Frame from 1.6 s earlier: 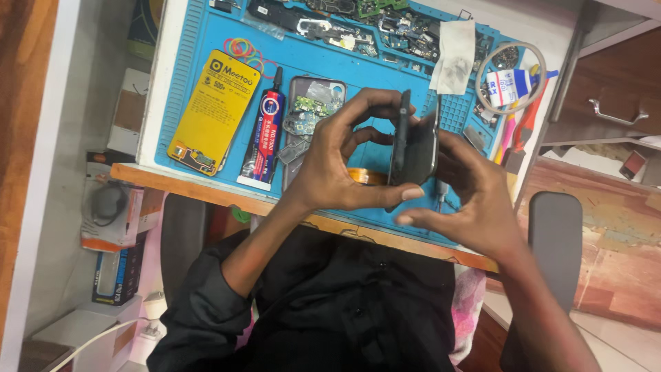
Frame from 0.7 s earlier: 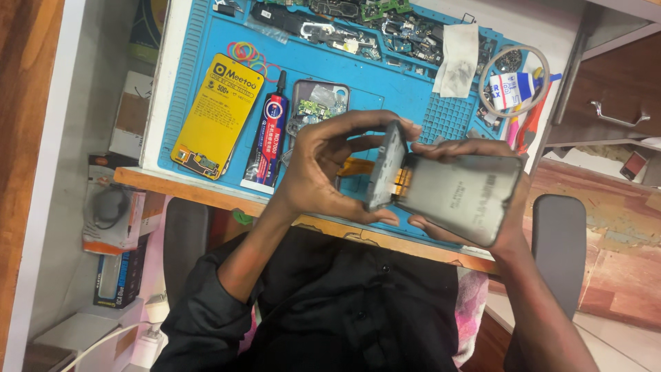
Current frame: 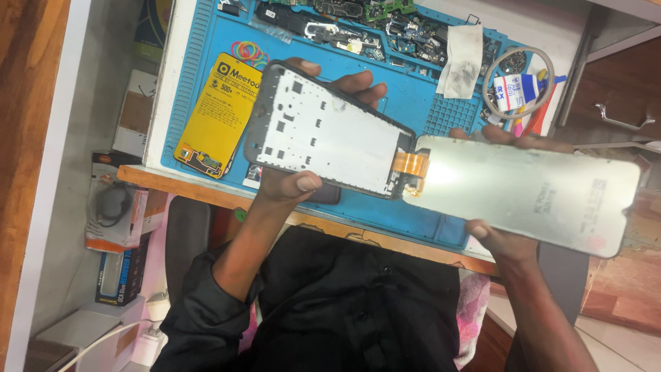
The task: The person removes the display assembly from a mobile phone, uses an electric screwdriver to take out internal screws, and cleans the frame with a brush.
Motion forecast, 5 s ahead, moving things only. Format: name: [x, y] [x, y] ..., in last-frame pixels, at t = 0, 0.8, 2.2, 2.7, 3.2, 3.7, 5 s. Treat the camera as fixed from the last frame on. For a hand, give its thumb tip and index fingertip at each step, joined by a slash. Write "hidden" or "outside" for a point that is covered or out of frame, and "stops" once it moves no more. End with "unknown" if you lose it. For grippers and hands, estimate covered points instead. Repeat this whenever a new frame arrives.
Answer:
black phone frame with silver plate: [330, 130] [265, 111] [235, 128] [244, 132] [212, 116] [176, 110] [218, 121]
phone display assembly with flex cable: [522, 194] [428, 156] [406, 190] [419, 188] [500, 146] [443, 145] [371, 143]
left hand: [322, 177]/[316, 69] [220, 114]/[239, 54] [171, 126]/[203, 61] [169, 119]/[234, 60] [138, 105]/[194, 40] [117, 94]/[162, 39] [231, 84]/[253, 41]
right hand: [469, 219]/[513, 134] [460, 158]/[442, 139] [442, 212]/[426, 191] [452, 193]/[436, 179] [556, 154]/[526, 138] [495, 128]/[478, 123] [389, 135]/[383, 90]

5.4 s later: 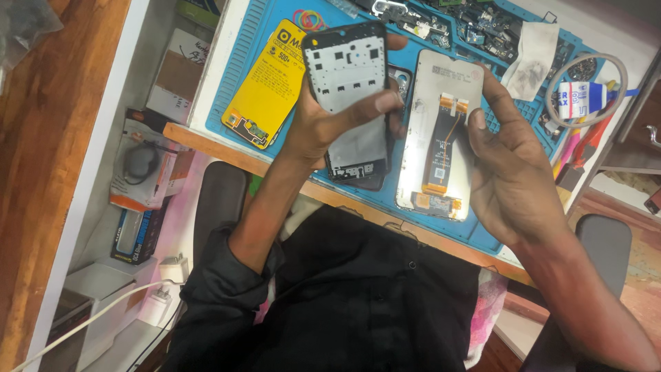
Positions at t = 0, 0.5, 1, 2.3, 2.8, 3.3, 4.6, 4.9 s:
black phone frame with silver plate: [349, 101] [354, 106] [360, 109] [426, 151] stops
phone display assembly with flex cable: [440, 134] [439, 133] [456, 130] [480, 103] [448, 99] [440, 99] [394, 113] [392, 114]
blue electric screwdriver: hidden hidden hidden outside hidden hidden [425, 257] [421, 258]
left hand: [393, 109]/[393, 50] [404, 128]/[398, 67] [394, 114]/[399, 68] [464, 78]/[483, 25] [416, 73]/[473, 56] [425, 83]/[439, 23] [402, 62]/[465, 82] [403, 64]/[467, 78]
right hand: [473, 117]/[466, 70] [468, 121]/[478, 59] [481, 125]/[510, 48] [511, 89]/[506, 65] unknown

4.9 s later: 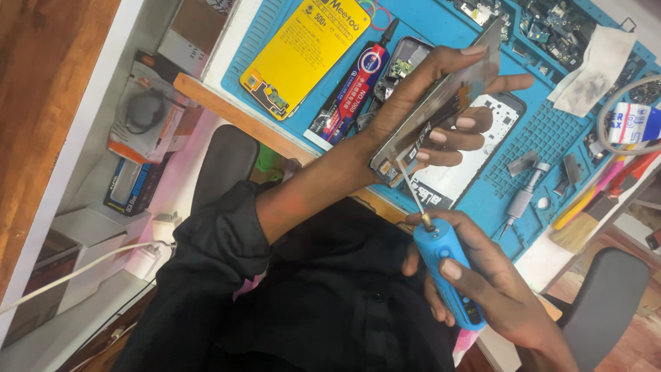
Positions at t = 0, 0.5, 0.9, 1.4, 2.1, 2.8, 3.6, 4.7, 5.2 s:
phone display assembly with flex cable: [436, 105] [440, 107] [433, 101] [460, 81] [445, 61] [422, 75] [409, 69] [411, 66] [413, 64]
blue electric screwdriver: [449, 272] [449, 283] [454, 289] [499, 225] [546, 238] [496, 248] [487, 257] stops
left hand: [464, 50]/[529, 80] [483, 52]/[525, 85] [458, 39]/[525, 63] [465, 90]/[492, 33] [506, 136]/[515, 41] [501, 142]/[504, 52] [497, 134]/[518, 73] [488, 124]/[515, 62] [483, 111]/[515, 61]
right hand: [445, 262]/[416, 220] [446, 269]/[406, 226] [453, 278]/[421, 230] [479, 219]/[505, 158] [522, 230]/[529, 173] [479, 241]/[466, 193] [469, 248]/[458, 200] [472, 247]/[462, 197] [466, 244]/[461, 195]

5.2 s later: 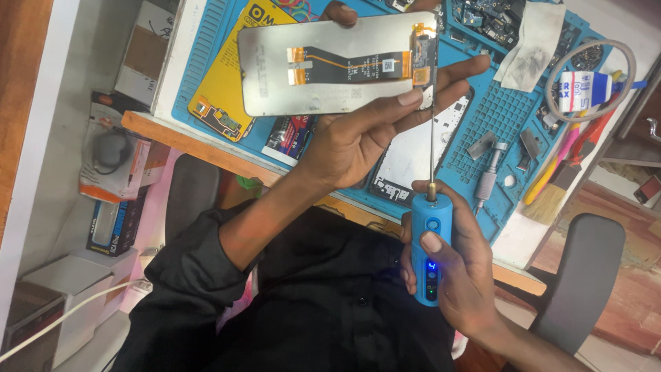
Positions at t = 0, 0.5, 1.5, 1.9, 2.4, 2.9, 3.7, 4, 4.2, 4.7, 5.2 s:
phone display assembly with flex cable: [337, 64] [344, 67] [401, 151] [478, 219] [421, 134] [403, 117] [406, 144] [405, 148] [401, 152] [408, 157] [402, 159]
blue electric screwdriver: [431, 248] [429, 232] [496, 211] [582, 199] [497, 231] [456, 245] [465, 252] [462, 251] [462, 251] [462, 247] [471, 246]
left hand: [412, 100]/[437, 44] [415, 95]/[439, 25] [447, 204]/[463, 112] [456, 124]/[485, 82] [446, 119]/[453, 83] [426, 106]/[435, 85] [432, 130]/[436, 118] [429, 117]/[450, 101] [430, 116]/[451, 113] [439, 124]/[457, 121] [437, 122]/[454, 121]
right hand: [426, 233]/[419, 184] [414, 222]/[424, 176] [502, 199]/[508, 151] [551, 172]/[595, 135] [488, 216]/[505, 144] [444, 233]/[450, 169] [449, 238]/[457, 177] [445, 238]/[455, 176] [445, 238]/[456, 177] [446, 234]/[464, 169] [454, 233]/[466, 172]

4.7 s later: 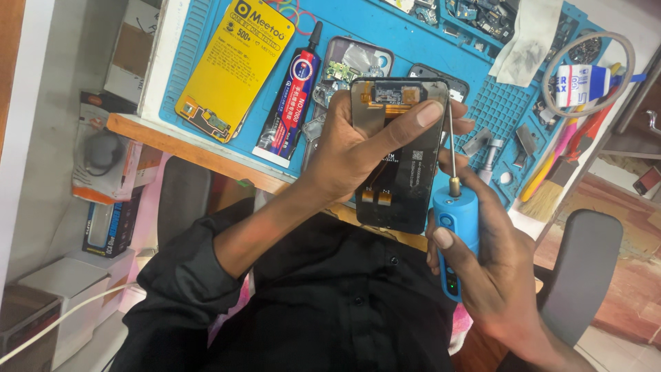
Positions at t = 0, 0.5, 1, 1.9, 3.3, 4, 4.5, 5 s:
phone display assembly with flex cable: [398, 154] [392, 156] [400, 161] [368, 176] [375, 189] [369, 180] [368, 174] [383, 215]
blue electric screwdriver: [455, 243] [465, 242] [455, 238] [510, 224] [492, 221] [508, 221] [529, 228] [508, 211]
left hand: [427, 120]/[446, 116] [425, 117]/[444, 116] [428, 129]/[450, 120] [428, 166]/[446, 149] [438, 169]/[458, 168] [428, 158]/[453, 156] [428, 148]/[453, 146] [410, 156]/[451, 101]
right hand: [439, 231]/[456, 164] [447, 230]/[459, 168] [439, 226]/[456, 163] [485, 243]/[486, 175] [473, 235]/[473, 179] [489, 241]/[485, 181] [510, 250]/[501, 191] [474, 215]/[492, 162]

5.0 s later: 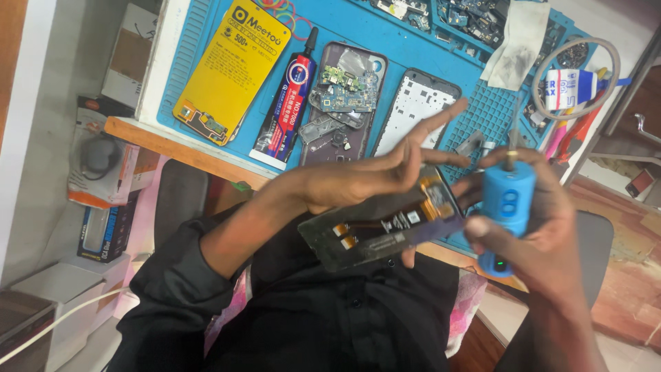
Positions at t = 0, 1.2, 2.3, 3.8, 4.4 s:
phone display assembly with flex cable: [382, 219] [338, 72] [348, 83] [350, 70] [356, 73]
blue electric screwdriver: [504, 215] [466, 253] [429, 271] [467, 254] [464, 261]
left hand: [409, 161]/[449, 107] [399, 117]/[413, 105] [396, 110]/[409, 97] [399, 115]/[408, 97] [402, 122]/[419, 109]
right hand: [472, 219]/[488, 167] [447, 251]/[436, 184] [416, 264]/[397, 211] [449, 250]/[426, 191] [444, 250]/[424, 197]

